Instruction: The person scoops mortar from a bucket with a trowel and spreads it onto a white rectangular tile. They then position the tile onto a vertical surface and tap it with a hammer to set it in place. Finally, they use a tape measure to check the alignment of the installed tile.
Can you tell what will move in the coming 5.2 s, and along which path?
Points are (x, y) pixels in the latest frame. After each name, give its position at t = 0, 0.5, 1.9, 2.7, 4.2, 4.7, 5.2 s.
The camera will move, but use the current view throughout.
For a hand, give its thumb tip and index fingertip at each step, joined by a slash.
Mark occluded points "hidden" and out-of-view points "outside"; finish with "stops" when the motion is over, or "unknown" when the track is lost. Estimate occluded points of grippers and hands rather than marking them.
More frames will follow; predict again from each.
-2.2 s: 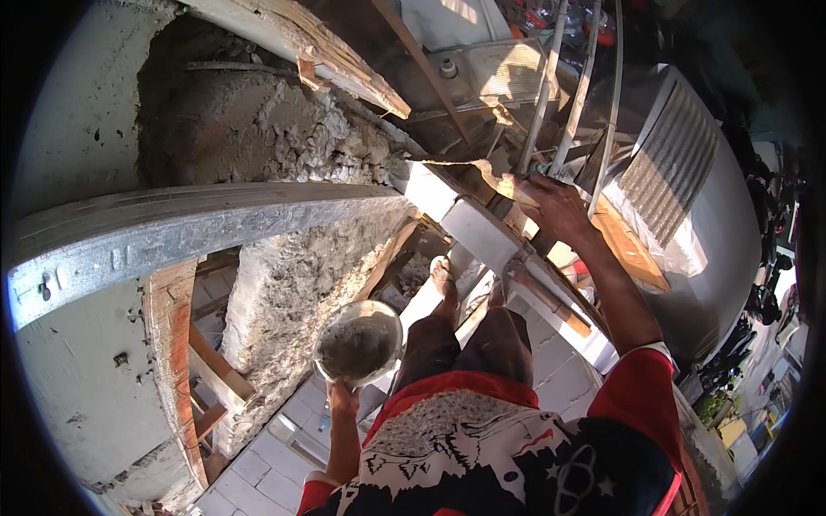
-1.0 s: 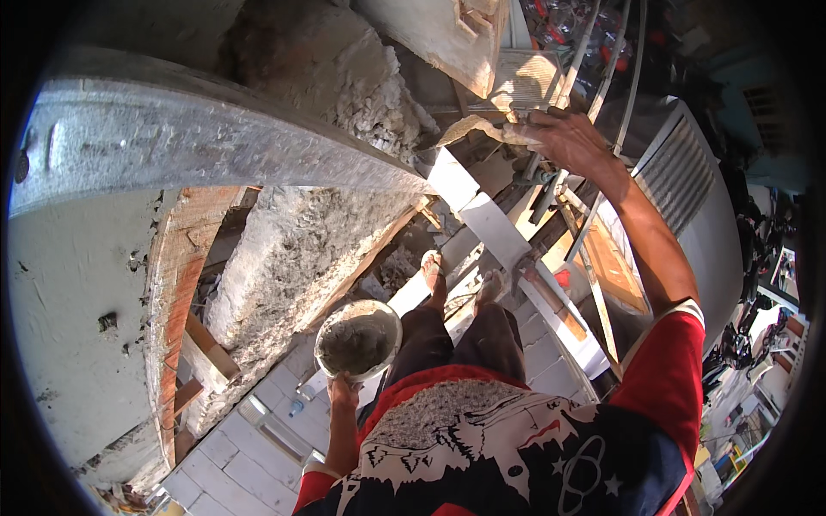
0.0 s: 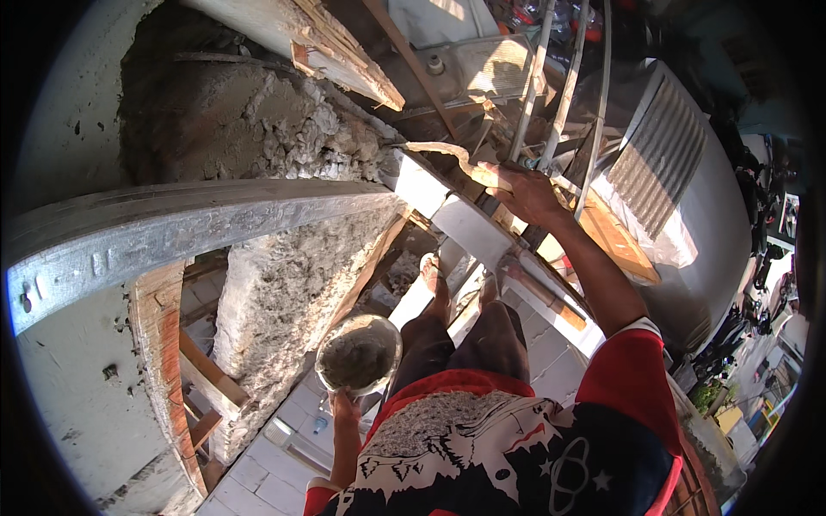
white mortar bucket: (357, 355) (365, 354) (411, 367) (384, 373) (372, 396) (376, 387) (380, 360)
wooden-handled trowel: (452, 154) (446, 146) (426, 135) (475, 156) (445, 246) (472, 274) (408, 340)
left hand: (347, 388)/(337, 377) (361, 391)/(349, 382) (416, 391)/(406, 388) (385, 400)/(380, 399) (367, 424)/(359, 421) (369, 411)/(358, 404) (369, 383)/(353, 370)
right hand: (496, 192)/(488, 162) (500, 180)/(487, 154) (471, 140)/(435, 126) (545, 198)/(535, 164) (460, 275)/(466, 281) (495, 312)/(501, 304) (450, 341)/(435, 325)

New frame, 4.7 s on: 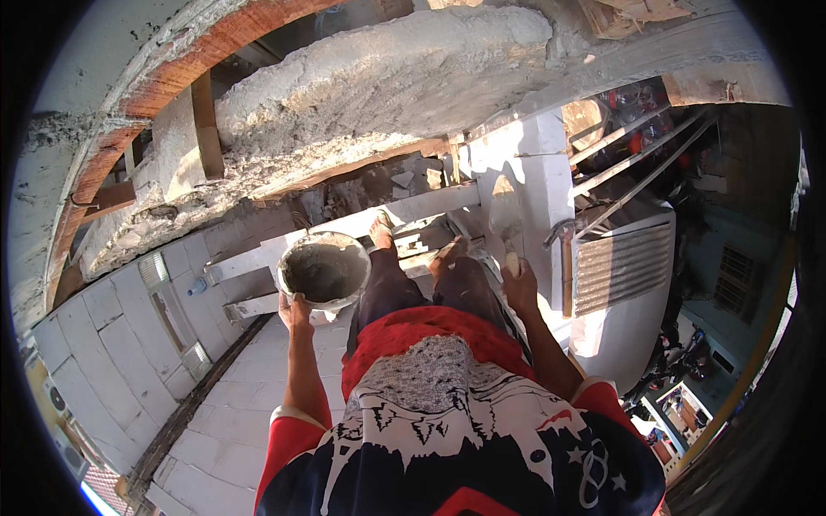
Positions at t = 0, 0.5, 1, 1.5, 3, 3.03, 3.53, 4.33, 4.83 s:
white mortar bucket: (324, 270) (381, 238) (423, 234) (409, 232) (363, 244) (362, 243) (356, 240) (363, 242) (363, 248)
wooden-handled trowel: (506, 222) (420, 237) (453, 244) (447, 243) (524, 201) (526, 201) (516, 186) (510, 161) (512, 166)
left hand: (301, 293)/(291, 278) (349, 256)/(337, 233) (398, 252)/(391, 220) (375, 243)/(369, 214) (327, 261)/(319, 236) (326, 261)/(318, 236) (323, 256)/(314, 234) (328, 257)/(317, 231) (329, 264)/(317, 238)
right hand: (505, 264)/(510, 262) (464, 262)/(463, 238) (481, 267)/(482, 252) (459, 276)/(466, 266) (516, 220)/(503, 231) (514, 224)/(501, 234) (494, 211)/(494, 220) (499, 183)/(490, 195) (496, 190)/(489, 201)

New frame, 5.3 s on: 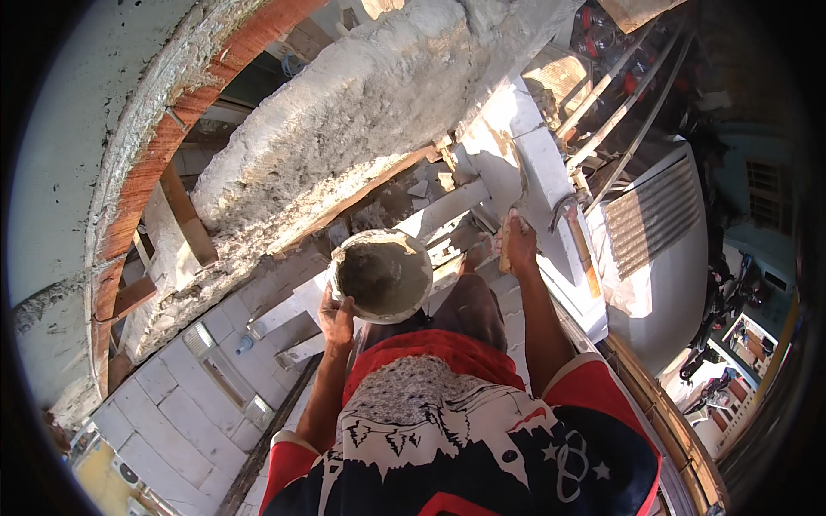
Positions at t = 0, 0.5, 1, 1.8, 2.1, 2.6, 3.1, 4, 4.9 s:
white mortar bucket: (381, 276) (381, 273) (397, 264) (429, 258) (407, 252) (433, 227) (444, 219) (392, 223) (368, 234)
wooden-handled trowel: (516, 187) (515, 198) (442, 233) (446, 263) (424, 259) (448, 229) (450, 226) (499, 208) (553, 197)
left hand: (350, 299)/(336, 278) (349, 299)/(337, 276) (366, 288)/(357, 263) (386, 264)/(387, 237) (373, 248)/(374, 233) (402, 233)/(403, 225) (426, 225)/(421, 217) (350, 254)/(345, 235) (329, 251)/(327, 224)
right hand: (514, 210)/(504, 223) (509, 216)/(499, 228) (466, 276)/(476, 262) (465, 270)/(461, 278) (436, 271)/(436, 274) (457, 238)/(463, 237) (454, 250)/(461, 243) (512, 276)/(505, 264) (545, 250)/(567, 238)

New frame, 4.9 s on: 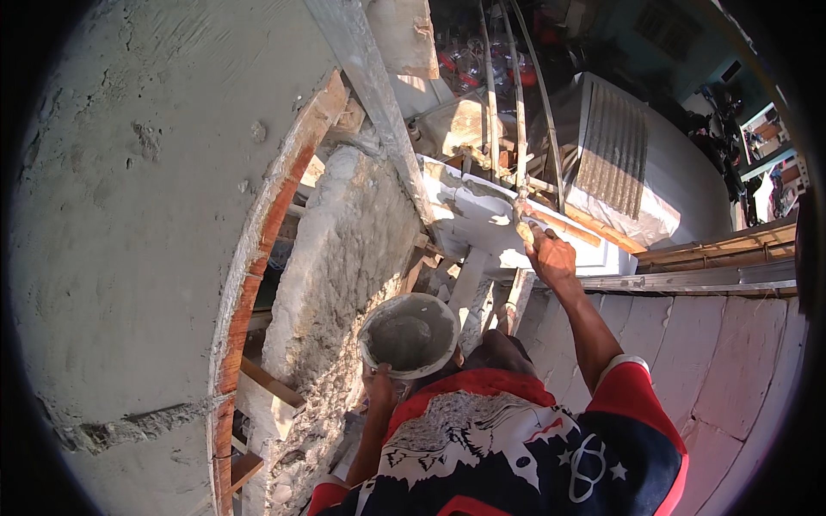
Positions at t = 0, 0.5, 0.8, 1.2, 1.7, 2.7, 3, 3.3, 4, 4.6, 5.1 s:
white mortar bucket: (409, 335) (433, 302) (442, 313) (437, 329) (436, 339) (429, 319) (417, 325) (410, 335) (405, 340) (410, 337) (411, 337)
wooden-handled trowel: (503, 210) (452, 313) (461, 312) (454, 328) (450, 336) (449, 321) (491, 213) (498, 237) (481, 223) (497, 246) (532, 287)
claw hammer: (558, 224) (558, 224) (558, 224) (524, 220) (295, 296) (295, 278) stops
left hand: (389, 364)/(376, 347) (405, 339)/(398, 318) (410, 346)/(406, 330) (415, 365)/(409, 352) (418, 370)/(400, 352) (406, 355)/(406, 346) (395, 361)/(385, 348) (387, 370)/(378, 355) (379, 371)/(370, 353) (382, 367)/(375, 349) (384, 363)/(376, 348)
right hand: (528, 247)/(536, 226) (512, 290)/(510, 276) (551, 233)/(554, 213) (534, 235)/(534, 221) (306, 285)/(294, 285) (506, 336)/(504, 313) (510, 269)/(518, 248) (506, 289)/(516, 269) (484, 281)/(501, 255) (499, 301)/(516, 282) (519, 323)/(536, 309)

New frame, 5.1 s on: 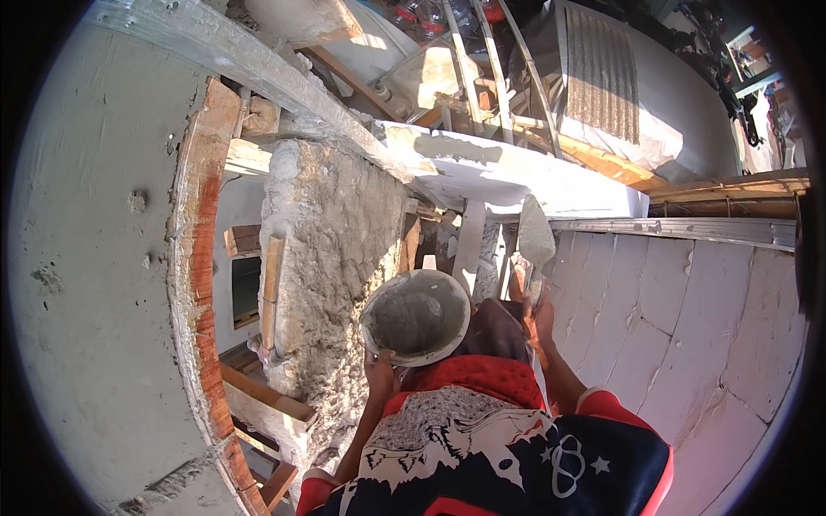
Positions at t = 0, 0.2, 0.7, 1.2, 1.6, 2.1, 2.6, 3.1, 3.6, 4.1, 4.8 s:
white mortar bucket: (414, 317) (414, 318) (409, 321) (427, 317) (437, 311) (451, 315) (470, 302) (473, 302) (456, 310) (474, 284) (496, 303)
wooden-handled trowel: (536, 243) (447, 183) (429, 182) (502, 187) (556, 223) (538, 191) (510, 204) (456, 189) (523, 193) (533, 285) (557, 281)
left hand: (391, 351)/(381, 335) (390, 355)/(380, 338) (390, 360)/(377, 345) (395, 347)/(385, 328) (399, 339)/(390, 317) (413, 344)/(404, 323) (431, 337)/(418, 317) (440, 337)/(425, 318) (426, 341)/(413, 320) (445, 311)/(435, 289) (470, 322)/(464, 308)
right hand: (527, 284)/(544, 267) (454, 234)/(465, 212) (459, 241)/(467, 208) (504, 252)/(522, 223) (538, 272)/(555, 259) (534, 244)/(550, 229) (524, 261)/(537, 239) (484, 254)/(496, 221) (523, 249)/(540, 228) (552, 324)/(557, 308) (537, 310)/(536, 306)

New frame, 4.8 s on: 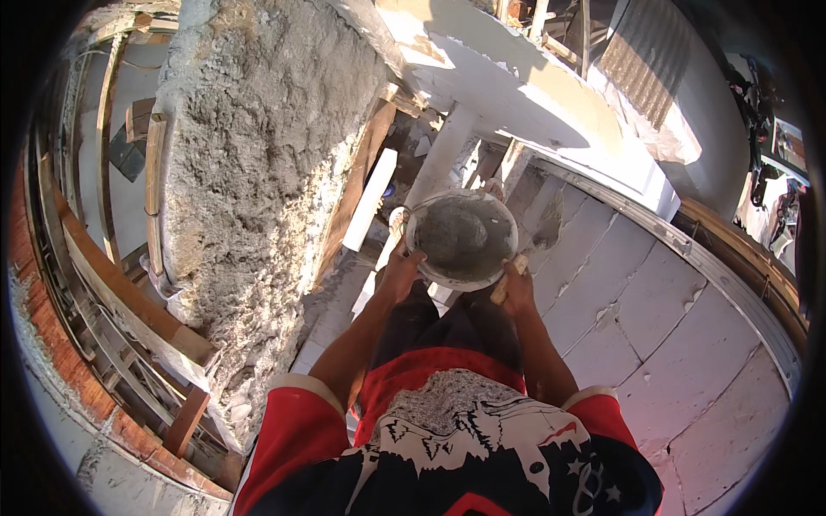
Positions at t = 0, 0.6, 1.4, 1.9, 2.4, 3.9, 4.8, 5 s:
white mortar bucket: (461, 239) (487, 204) (507, 217) (505, 219) stops
wooden-handled trowel: (538, 237) (540, 232) (552, 228) (551, 227) (543, 224) (450, 227) (515, 235) (517, 224)
white rectangular block: (370, 200) (370, 200) (381, 203) (375, 209) (380, 212) (401, 232) (429, 191) (433, 189)
left hand: (424, 254)/(420, 233) (387, 235)/(377, 224) (364, 243)/(353, 227) (367, 243)/(347, 231) (360, 257)/(340, 239) (424, 193)/(406, 191) (434, 225)/(402, 190) (429, 224)/(397, 189)
right hand: (505, 262)/(505, 256) (511, 236)/(511, 236) (525, 240)/(530, 240) (523, 242)/(530, 239) (516, 240)/(520, 237) (413, 271)/(430, 253) (507, 269)/(517, 262) (522, 246)/(528, 240)

